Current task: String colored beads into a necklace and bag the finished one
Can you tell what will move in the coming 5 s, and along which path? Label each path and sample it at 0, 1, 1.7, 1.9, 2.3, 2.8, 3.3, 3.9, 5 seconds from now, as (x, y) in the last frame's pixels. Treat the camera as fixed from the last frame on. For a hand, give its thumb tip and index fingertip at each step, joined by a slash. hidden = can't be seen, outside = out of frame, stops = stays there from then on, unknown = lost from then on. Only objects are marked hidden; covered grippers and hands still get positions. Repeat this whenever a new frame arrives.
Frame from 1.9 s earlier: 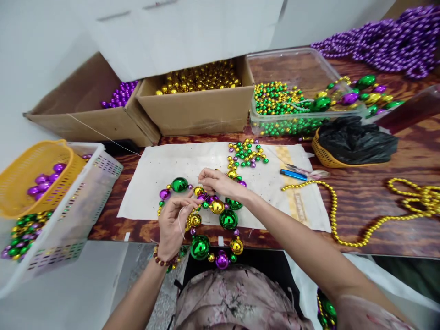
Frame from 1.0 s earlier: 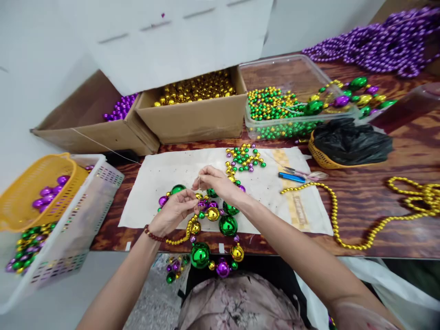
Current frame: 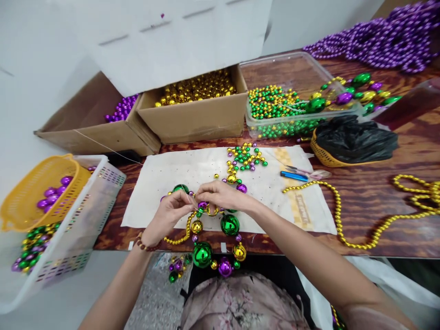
small pink-handled scissors: (307, 172) (307, 172) (307, 172) (307, 172) (299, 171) (300, 167) (223, 204) (202, 202) (297, 160)
left hand: (196, 205)/(190, 206) (190, 206)/(187, 208) (203, 202)/(198, 201) (203, 198)/(196, 197) (203, 196)/(194, 196) (197, 196)/(191, 198) (197, 195)/(193, 198) (195, 196)/(193, 199) (165, 268)/(161, 273)
right hand: (198, 201)/(197, 207) (203, 184)/(205, 183) (198, 187)/(199, 187) (248, 180)/(246, 182) (304, 171)/(302, 172) (303, 168)/(302, 169) (226, 205)/(225, 205) (208, 210)/(204, 210) (296, 165)/(293, 160)

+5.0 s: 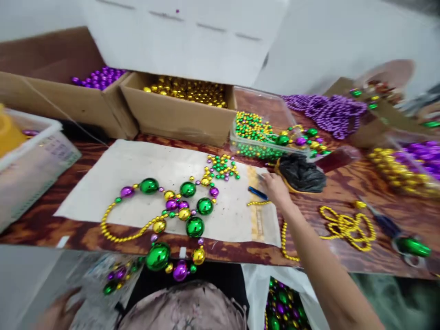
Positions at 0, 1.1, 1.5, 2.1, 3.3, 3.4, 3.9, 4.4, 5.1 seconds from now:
blue lighter: (257, 192) (191, 195) (169, 187) hidden hidden hidden hidden hidden hidden
left hand: (105, 275)/(96, 282) (158, 215)/(159, 210) (146, 201)/(146, 198) (142, 198)/(147, 198) (148, 195)/(153, 196) stops
right hand: (263, 184)/(261, 180) (187, 201)/(185, 201) (168, 191)/(168, 196) (141, 190)/(158, 197) (144, 189)/(165, 191) (144, 190)/(165, 191) (145, 191)/(166, 190) (144, 191)/(167, 191) (150, 188)/(168, 189)

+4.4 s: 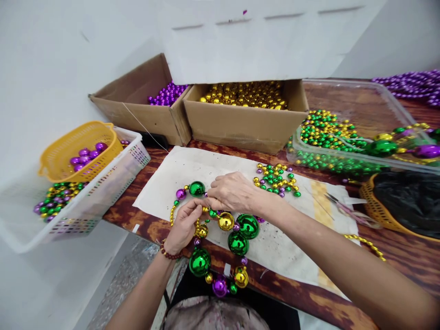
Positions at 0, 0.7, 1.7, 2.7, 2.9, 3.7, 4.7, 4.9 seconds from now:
green, gold and purple bead necklace: (218, 227) (218, 227) (230, 221) (220, 205) stops
blue lighter: hidden hidden (264, 214) (220, 158) (221, 158) (224, 160) (228, 161) (232, 164)
left hand: (203, 206)/(206, 207) (204, 206)/(206, 207) (220, 186)/(216, 187) (212, 152)/(212, 155) (212, 153)/(212, 155) (217, 155)/(212, 157) (219, 160)/(217, 160) (220, 160)/(218, 161)
right hand: (198, 201)/(217, 202) (202, 198)/(217, 200) (257, 222)/(252, 221) (221, 147)/(219, 167) (221, 149)/(220, 165) (224, 153)/(221, 167) (228, 156)/(226, 169) (230, 149)/(227, 169)

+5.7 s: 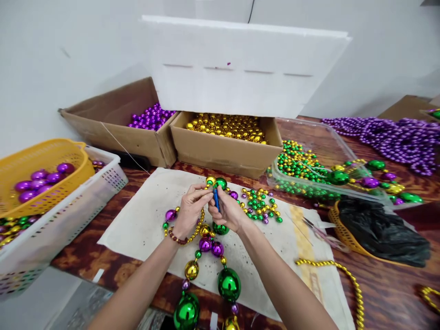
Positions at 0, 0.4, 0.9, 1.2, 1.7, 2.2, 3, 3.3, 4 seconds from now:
blue lighter: (217, 199) (215, 200) (214, 201) (213, 200) (214, 196) (214, 190) hidden hidden (300, 207)
left hand: (213, 195)/(214, 193) (210, 194)/(212, 197) (210, 194)/(213, 199) (209, 191)/(213, 192) (207, 192)/(203, 191) (209, 194)/(204, 193) (209, 196)/(206, 195) (209, 196)/(207, 195) (208, 192)/(202, 187)
right hand: (216, 181)/(212, 203) (213, 182)/(210, 203) (212, 183)/(209, 203) (214, 182)/(207, 201) (212, 184)/(212, 205) (214, 185)/(214, 200) (217, 187)/(216, 199) (216, 184)/(217, 199) (306, 214)/(298, 208)

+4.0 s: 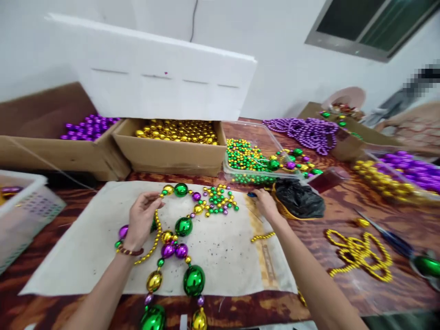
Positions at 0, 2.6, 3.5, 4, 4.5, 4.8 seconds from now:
green, gold and purple bead necklace: (172, 249) outside outside outside outside hidden
left hand: (164, 198)/(158, 195) outside outside/(282, 326) outside/(291, 321) outside outside
right hand: (256, 199)/(251, 196) outside (306, 302)/(308, 300) unknown

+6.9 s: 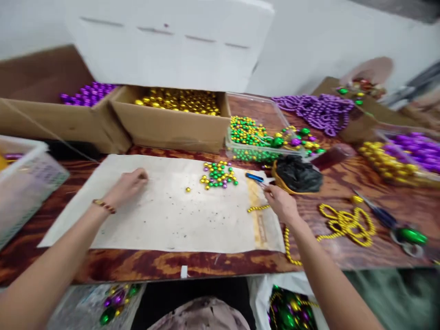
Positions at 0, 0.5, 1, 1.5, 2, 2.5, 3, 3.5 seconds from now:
long gold bead strand: (333, 232) (337, 232) (330, 231) (343, 237) stops
thin white thread: (76, 151) (91, 163) (84, 156) (91, 143) (98, 152) (105, 154) (112, 160) (118, 159)
left hand: (148, 181)/(148, 182) (154, 190)/(155, 191) (209, 215)/(206, 219) (223, 213)/(221, 216) (229, 217)/(228, 221) (229, 217)/(228, 222) (234, 224)/(230, 232) (231, 216)/(229, 218)
right hand: (266, 193)/(263, 193) (254, 215)/(246, 212) (251, 211)/(248, 215) (223, 220)/(220, 226) (222, 223)/(221, 232) (221, 226)/(219, 233) (238, 224)/(232, 230) (241, 219)/(234, 212)

